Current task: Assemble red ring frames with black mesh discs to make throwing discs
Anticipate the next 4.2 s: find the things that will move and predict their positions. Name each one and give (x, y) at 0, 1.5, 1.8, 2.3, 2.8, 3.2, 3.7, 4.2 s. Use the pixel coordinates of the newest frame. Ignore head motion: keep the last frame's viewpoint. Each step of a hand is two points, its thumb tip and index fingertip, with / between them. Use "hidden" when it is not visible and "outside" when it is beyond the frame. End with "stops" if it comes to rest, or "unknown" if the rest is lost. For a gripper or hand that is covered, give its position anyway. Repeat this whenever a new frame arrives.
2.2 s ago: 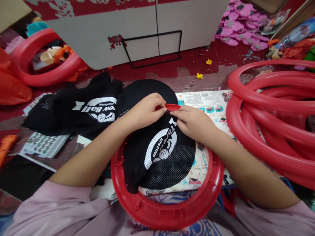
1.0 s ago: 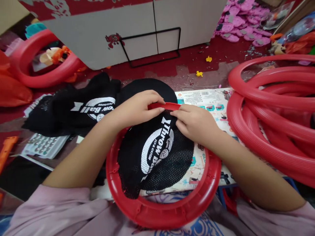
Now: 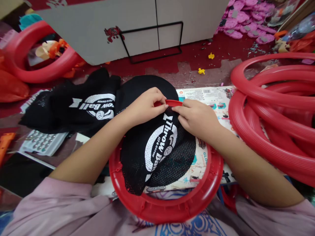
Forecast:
red plastic ring frame: (166, 161) (165, 163) (166, 155) (167, 158) (166, 159) (154, 143) (153, 147) (158, 167)
black Throw Ball mesh disc: (154, 147) (153, 151) (152, 145) (157, 148) (157, 148) (156, 140) (154, 147) (156, 157)
left hand: (168, 106)/(164, 110) (161, 110)/(163, 103) (151, 108)/(154, 102) (163, 106)/(164, 107) (163, 103)/(160, 108) (160, 100)/(158, 104) (158, 103)/(158, 107) (163, 109)/(160, 111)
right hand: (180, 113)/(174, 110) (179, 124)/(176, 124) (182, 119)/(177, 117) (181, 115)/(171, 111) (181, 113)/(173, 110) (175, 111)/(171, 109) (176, 122)/(170, 120) (178, 117)/(172, 115)

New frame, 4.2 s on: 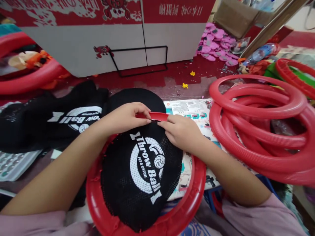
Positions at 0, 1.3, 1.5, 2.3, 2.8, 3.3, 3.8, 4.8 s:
red plastic ring frame: (146, 180) (151, 173) (151, 176) (153, 175) (153, 175) (153, 176) stops
left hand: (151, 121)/(148, 122) (146, 117)/(145, 121) (142, 116)/(140, 120) (151, 116)/(150, 118) (150, 116)/(149, 119) (152, 116)/(156, 113) (159, 121)/(159, 124) (157, 123)/(157, 122)
right hand: (165, 128)/(160, 126) (166, 134)/(162, 132) (166, 131)/(164, 131) (167, 124)/(160, 122) (166, 124)/(161, 122) (168, 125)/(161, 123) (169, 122)/(167, 125) (170, 125)/(172, 127)

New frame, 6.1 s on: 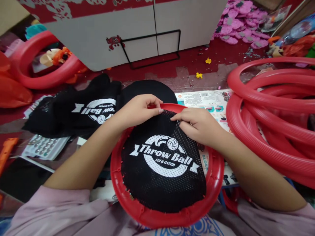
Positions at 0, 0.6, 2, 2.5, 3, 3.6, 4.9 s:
black Throw Ball mesh disc: (162, 159) (164, 158) (165, 159) (165, 159) (166, 158) (165, 159) (171, 160)
left hand: (163, 110)/(159, 113) (161, 109)/(159, 113) (166, 108)/(162, 112) (167, 111)/(168, 108) (170, 121)/(177, 112) (169, 118)/(176, 114) (169, 110)/(167, 113)
right hand: (181, 121)/(170, 120) (181, 121)/(174, 119) (180, 116)/(171, 114) (182, 118)/(176, 113) (187, 110)/(180, 103) (187, 111)/(181, 107) (179, 121)/(183, 120)

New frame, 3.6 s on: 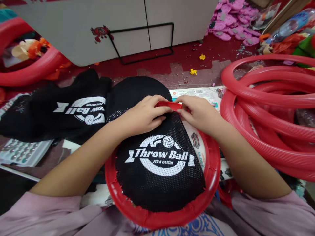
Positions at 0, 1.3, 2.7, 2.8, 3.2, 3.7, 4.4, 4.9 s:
black Throw Ball mesh disc: (160, 159) (167, 160) (167, 159) (167, 159) (167, 159) (164, 162) (158, 163) (159, 163)
left hand: (164, 117)/(170, 112) (163, 108)/(161, 111) (162, 109)/(159, 113) (162, 109)/(159, 113) (162, 109)/(160, 114) (159, 115)/(156, 112) (164, 114)/(164, 116) (162, 108)/(161, 112)
right hand: (181, 109)/(175, 105) (174, 119)/(178, 118) (180, 108)/(181, 113) (180, 108)/(181, 113) (180, 108)/(181, 113) (182, 116)/(187, 119) (179, 117)/(179, 120) (181, 112)/(182, 116)

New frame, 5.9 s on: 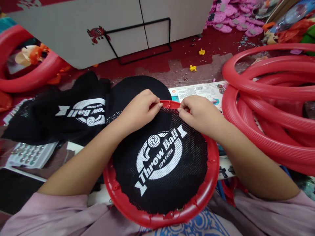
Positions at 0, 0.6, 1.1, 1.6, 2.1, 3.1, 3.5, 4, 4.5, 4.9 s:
red plastic ring frame: (161, 165) (161, 164) (161, 164) (157, 159) (156, 163) stops
left hand: (162, 105)/(157, 111) (160, 107)/(159, 112) (162, 113)/(172, 106) (161, 109)/(165, 100) (145, 110)/(146, 97) (157, 115)/(157, 113) (158, 115)/(157, 115) (156, 107)/(154, 109) stops
right hand: (182, 109)/(182, 114) (181, 107)/(181, 112) (179, 107)/(179, 112) (185, 111)/(188, 116) (183, 112)/(185, 116) (171, 117)/(173, 119) (173, 117)/(170, 117) (174, 110)/(172, 108) (177, 110)/(173, 105) (178, 111)/(173, 105)

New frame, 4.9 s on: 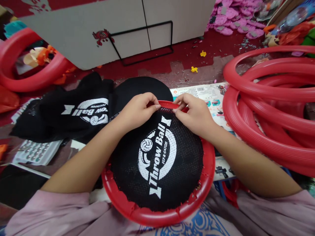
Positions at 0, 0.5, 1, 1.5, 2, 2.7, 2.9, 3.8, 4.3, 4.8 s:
red plastic ring frame: (158, 164) (158, 164) (158, 163) (153, 165) (152, 166) (152, 164) (152, 164) (142, 157) (121, 140) hidden
black Throw Ball mesh disc: (157, 159) (157, 159) (157, 159) (154, 159) (153, 159) (153, 157) (153, 158) (147, 147) (129, 132) hidden
red plastic ring frame: (281, 73) (281, 73) (281, 73) (281, 73) (281, 73) (281, 73) (281, 73) (281, 72) (241, 65) (133, 46)
left hand: (159, 106)/(157, 108) (158, 107)/(159, 108) (159, 112)/(170, 111) (145, 98)/(146, 95) unknown
right hand: (179, 111)/(174, 105) (179, 110)/(175, 100) (179, 107)/(174, 98) (178, 106)/(177, 101) (189, 109)/(190, 113) (179, 112)/(182, 116) (180, 112)/(184, 116) (222, 83)/(234, 79) unknown

